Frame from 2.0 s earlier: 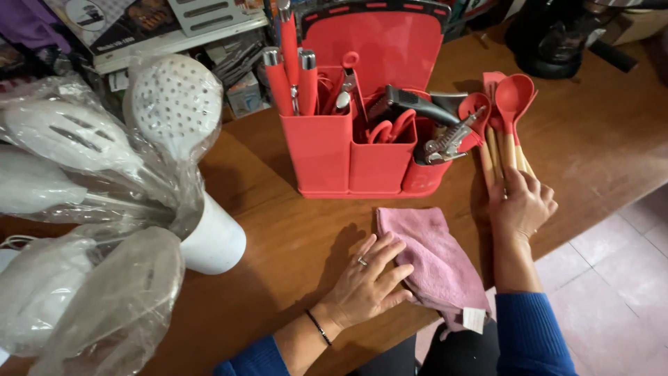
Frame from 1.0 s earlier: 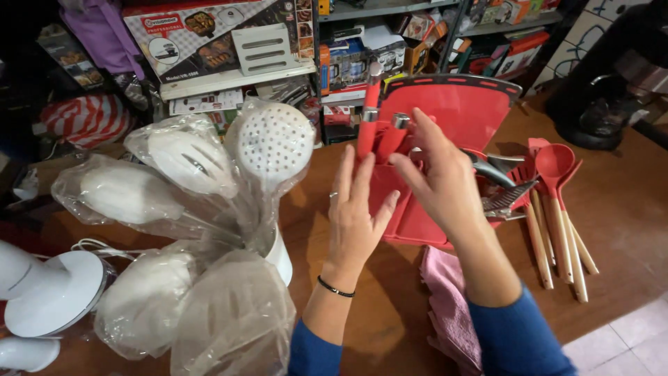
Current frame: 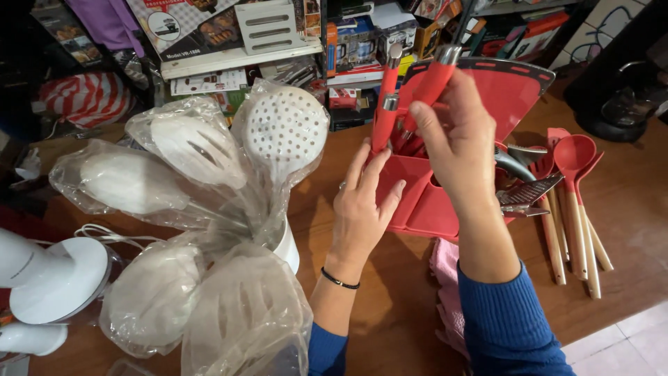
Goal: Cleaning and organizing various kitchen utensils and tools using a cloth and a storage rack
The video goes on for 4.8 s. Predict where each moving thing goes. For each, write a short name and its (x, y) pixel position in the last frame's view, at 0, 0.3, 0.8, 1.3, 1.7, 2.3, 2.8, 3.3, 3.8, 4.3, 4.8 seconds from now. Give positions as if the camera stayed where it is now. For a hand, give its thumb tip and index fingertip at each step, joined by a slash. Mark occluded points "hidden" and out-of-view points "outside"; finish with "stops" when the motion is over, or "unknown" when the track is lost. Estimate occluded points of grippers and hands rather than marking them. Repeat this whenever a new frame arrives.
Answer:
pink cloth: (447, 292) (447, 292) (447, 292) (447, 292) (447, 292) (447, 292) (447, 292) (447, 292) (447, 292) (510, 341) (452, 361)
black garlic press: (514, 165) (514, 165) (501, 158) (490, 152) (491, 152) (470, 150) (512, 126) (547, 237) (434, 296) (409, 287) (418, 278)
red-handled knife with steel end cap: (431, 86) (416, 102) (416, 132) stops
left hand: (404, 181)/(391, 151) (398, 180)/(374, 155) (396, 179)/(373, 152) (400, 181)/(389, 155) (400, 181)/(390, 155) (403, 181)/(391, 154) (400, 181)/(389, 156) (443, 234)/(425, 186) (403, 313)/(398, 300) (399, 322)/(395, 313) (421, 316)/(417, 302)
right hand: (414, 102)/(432, 69) (397, 122)/(418, 110) (417, 117)/(459, 55) (491, 159)/(493, 145) (503, 159)/(504, 136) (472, 163)/(476, 135) (514, 137)/(527, 108) (562, 280)/(618, 228) (467, 289)/(471, 253) (445, 301)/(463, 273) (407, 339)/(388, 326)

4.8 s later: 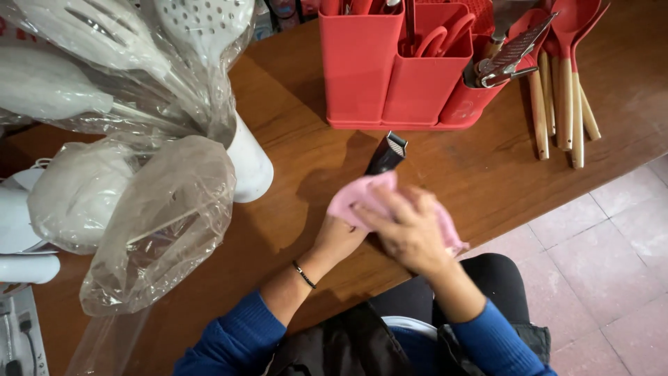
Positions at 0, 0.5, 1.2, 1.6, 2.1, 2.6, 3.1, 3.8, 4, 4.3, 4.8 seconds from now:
pink cloth: (388, 207) (396, 208) (401, 203) (409, 200) (430, 176) (428, 175) (447, 174) (440, 191) (433, 189) (419, 221) (406, 207)
black garlic press: (384, 162) (377, 160) (392, 163) (388, 165) (378, 188) (377, 192) (382, 181) (391, 189) (386, 188) (386, 178) (383, 166)
left hand: (390, 201)/(387, 188) (376, 210)/(371, 195) (373, 214)/(370, 165) (373, 216)/(369, 171) (376, 218)/(374, 172) (375, 220)/(372, 173) (376, 217)/(372, 168) (385, 221)/(374, 177) (384, 219)/(373, 176) (380, 209)/(364, 170) (361, 208)/(353, 168)
right hand: (379, 224)/(359, 215) (375, 223)/(358, 211) (379, 220)/(363, 207) (394, 213)/(376, 200) (413, 180)/(407, 161) (414, 178)/(401, 161) (432, 183)/(428, 166) (440, 205)/(446, 168) (415, 206)/(421, 168) (413, 241)/(406, 208) (379, 226)/(372, 196)

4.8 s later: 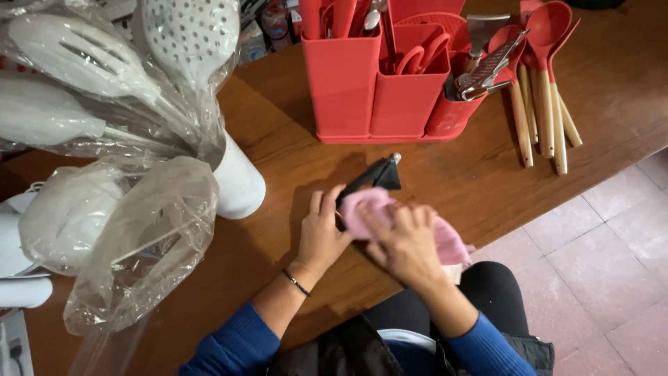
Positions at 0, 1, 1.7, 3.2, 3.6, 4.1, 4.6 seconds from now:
pink cloth: (397, 221) (396, 226) (392, 225) (394, 216) (389, 224) (426, 187) (429, 194)
left hand: (353, 223)/(343, 185) (358, 222)/(343, 183) (315, 194)/(351, 196) (357, 227)/(360, 203) (359, 223)/(362, 198) (359, 225)/(358, 211) (358, 222)/(355, 213)
right hand: (370, 241)/(362, 211) (363, 245)/(350, 214) (362, 243)/(347, 215) (368, 234)/(354, 210) (361, 243)/(343, 218) (415, 207)/(411, 176) (429, 210)/(420, 176)

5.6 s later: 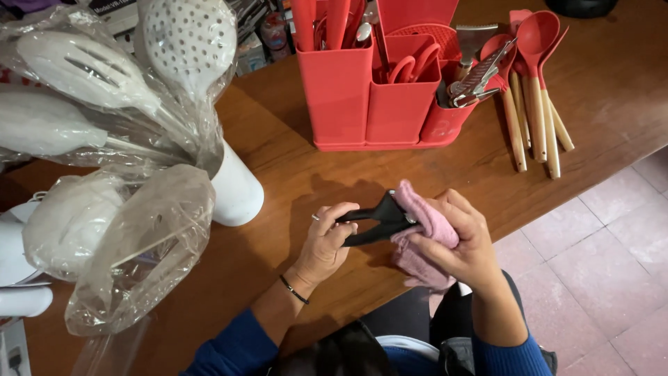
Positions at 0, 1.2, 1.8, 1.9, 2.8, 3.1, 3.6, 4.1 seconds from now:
pink cloth: (426, 232) (405, 214) (400, 217) (393, 219) (378, 246) (396, 209) (379, 240) (390, 229)
black garlic press: (378, 219) (389, 185) (378, 176) (382, 177) (354, 187) (357, 191) (355, 182) (365, 183)
left hand: (356, 225)/(357, 228) (354, 228)/(352, 217) (352, 221)/(360, 228) (342, 210)/(362, 222) (342, 199)/(350, 200) (344, 200)/(348, 187) (336, 198)/(343, 184) (340, 206)/(345, 196)
right hand: (409, 240)/(414, 205) (381, 229)/(377, 199) (381, 230)/(372, 194) (375, 235)/(365, 199) (352, 276)/(337, 251) (380, 223)/(375, 183) (353, 266)/(333, 238) (365, 249)/(352, 223)

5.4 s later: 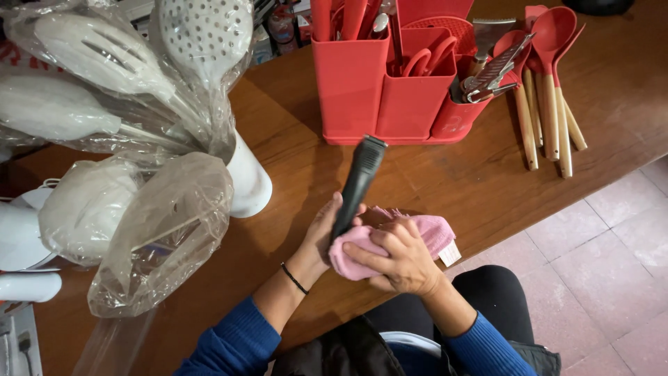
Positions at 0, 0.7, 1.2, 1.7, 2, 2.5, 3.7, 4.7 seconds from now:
pink cloth: (388, 244) (393, 241) (418, 216) (408, 227) (423, 215) (396, 234) (419, 215) (397, 228)
black garlic press: (357, 186) (377, 188) (377, 198) (374, 198) (371, 207) (365, 195) (355, 219) (362, 220)
left hand: (338, 197)/(352, 206) (361, 197)/(382, 206) (368, 220)/(375, 222) (360, 212)/(372, 225) (360, 210)/(373, 221) (349, 201)/(365, 203) (349, 217)/(362, 227) (352, 212)/(369, 203)
right hand: (371, 284)/(345, 252) (367, 275)/(345, 239) (394, 234)/(388, 202) (384, 248)/(370, 216) (400, 222)/(404, 194) (374, 267)/(353, 226) (393, 219)/(402, 201) (381, 237)/(386, 220)

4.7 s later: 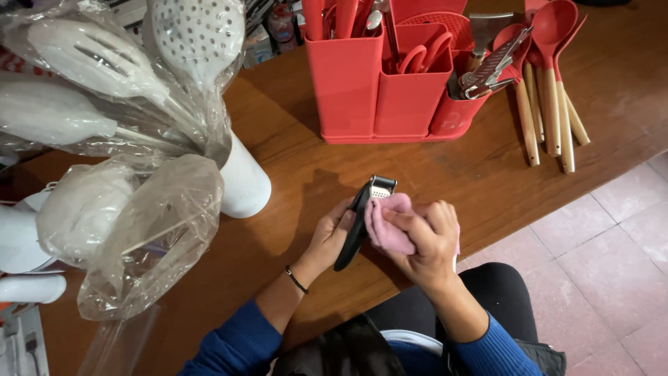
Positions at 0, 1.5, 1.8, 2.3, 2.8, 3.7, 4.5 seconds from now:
pink cloth: (397, 225) (401, 202) (399, 202) (399, 201) (400, 201) (388, 202) (388, 202)
black garlic press: (360, 217) (582, 83) (557, 76) (529, 80) (522, 87) (534, 90) (534, 90)
red-handled scissors: (424, 56) (424, 56) (424, 56) (424, 56) (424, 56) (427, 36) (501, 7)
left hand: (351, 209)/(368, 200) (407, 244)/(404, 204) (401, 236)/(402, 204) (401, 234)/(401, 204) (401, 239)/(402, 206) (423, 55)/(411, 33) (454, 31)/(434, 6)
right hand: (379, 234)/(384, 216) (549, 132)/(590, 112) (545, 121)/(566, 92) (521, 114)/(536, 90) (495, 121)/(524, 99) (446, 154)/(442, 142) (445, 156)/(440, 137)

